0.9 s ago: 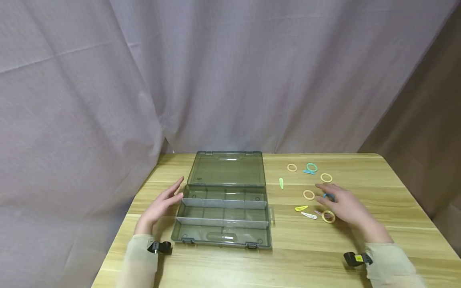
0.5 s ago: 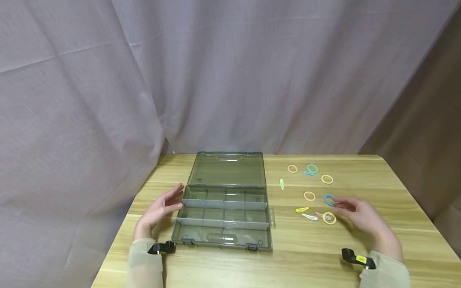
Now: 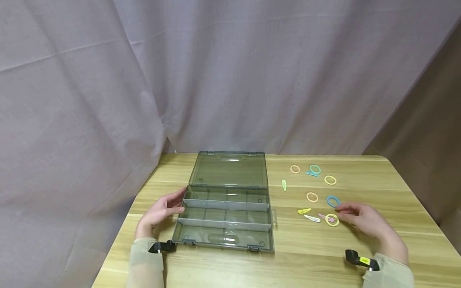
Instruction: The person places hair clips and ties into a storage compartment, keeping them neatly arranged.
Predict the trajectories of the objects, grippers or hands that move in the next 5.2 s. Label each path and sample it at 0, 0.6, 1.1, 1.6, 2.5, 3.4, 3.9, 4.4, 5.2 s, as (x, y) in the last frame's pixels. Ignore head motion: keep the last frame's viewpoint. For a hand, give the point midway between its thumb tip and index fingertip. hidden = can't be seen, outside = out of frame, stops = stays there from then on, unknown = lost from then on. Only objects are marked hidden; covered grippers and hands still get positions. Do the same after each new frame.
yellow hair tie: (332, 219) (332, 219) (333, 219) (334, 220) (311, 205) (209, 192) (201, 196) (200, 197) (195, 197)
right hand: (343, 212) (342, 214) (341, 212) (342, 212) (315, 198) (214, 188) (205, 191) stops

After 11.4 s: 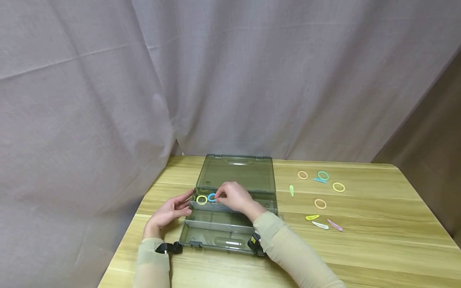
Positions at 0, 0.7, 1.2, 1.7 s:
right hand: (223, 199) (223, 199) (223, 200) (242, 195)

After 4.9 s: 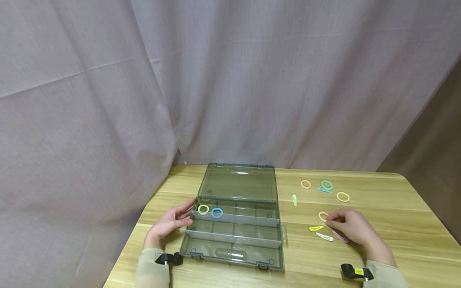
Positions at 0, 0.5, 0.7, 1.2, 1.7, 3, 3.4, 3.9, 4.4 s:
orange hair tie: (324, 217) (324, 217) (324, 217) (325, 217) (325, 216) (251, 207) (234, 210) (229, 211) (228, 211)
right hand: (332, 221) (333, 222) (333, 222) (333, 222) (333, 220) (262, 212) (246, 214) (241, 212) (239, 213)

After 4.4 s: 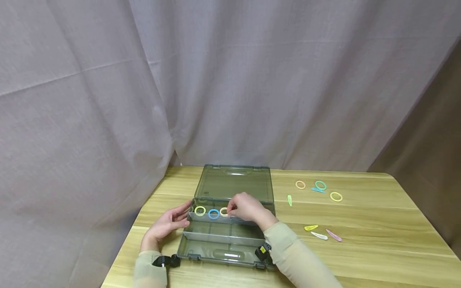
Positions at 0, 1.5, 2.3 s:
right hand: (236, 214) (236, 213) (244, 207)

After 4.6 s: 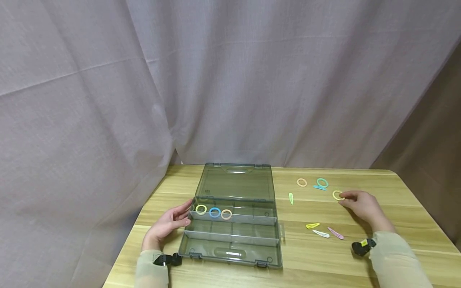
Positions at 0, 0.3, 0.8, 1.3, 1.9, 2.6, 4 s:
yellow hair tie: (339, 195) (338, 195) (337, 196) (338, 196) (338, 197) (326, 189) (247, 192)
right hand: (346, 198) (346, 199) (346, 200) (346, 200) (347, 200) (336, 193) (259, 195)

